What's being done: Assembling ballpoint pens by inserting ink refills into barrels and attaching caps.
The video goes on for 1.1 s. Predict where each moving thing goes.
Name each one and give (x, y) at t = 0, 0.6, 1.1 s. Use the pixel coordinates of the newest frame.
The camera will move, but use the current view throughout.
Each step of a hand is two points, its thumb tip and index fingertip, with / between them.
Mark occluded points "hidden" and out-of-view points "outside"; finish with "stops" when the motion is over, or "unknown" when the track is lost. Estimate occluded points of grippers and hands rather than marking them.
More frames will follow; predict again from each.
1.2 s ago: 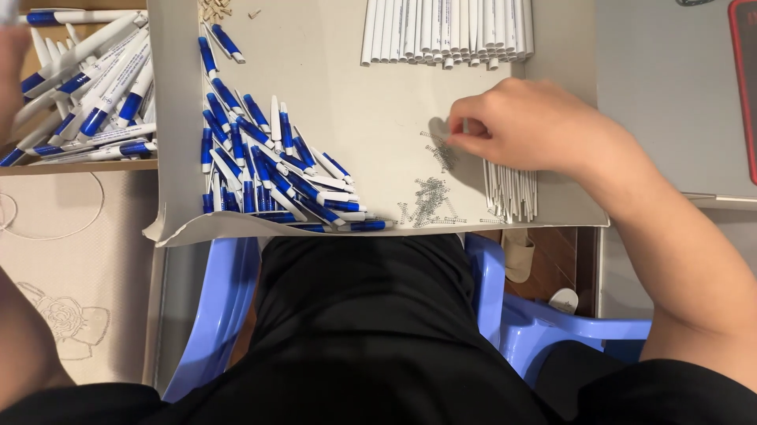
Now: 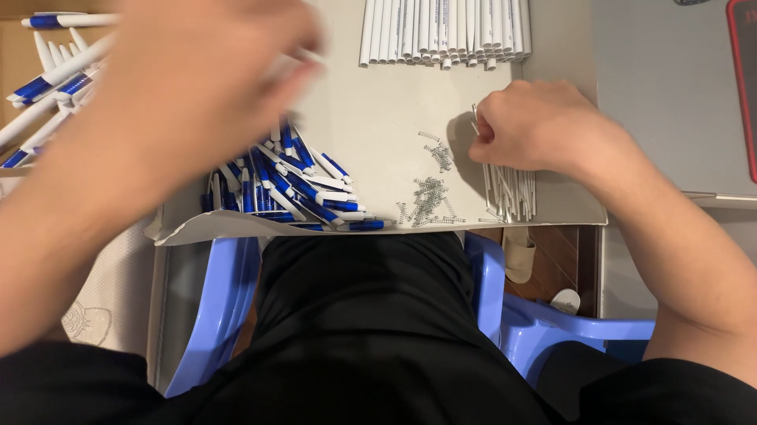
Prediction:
thin white ink refill: (478, 122) (468, 97) (467, 76)
small metal spring: hidden (430, 135) (404, 80)
left hand: (299, 56)/(291, 54) (423, 113)/(410, 120) (384, 74)/(392, 73)
right hand: (483, 143)/(505, 152) (484, 103)/(464, 99) (480, 73)/(459, 81)

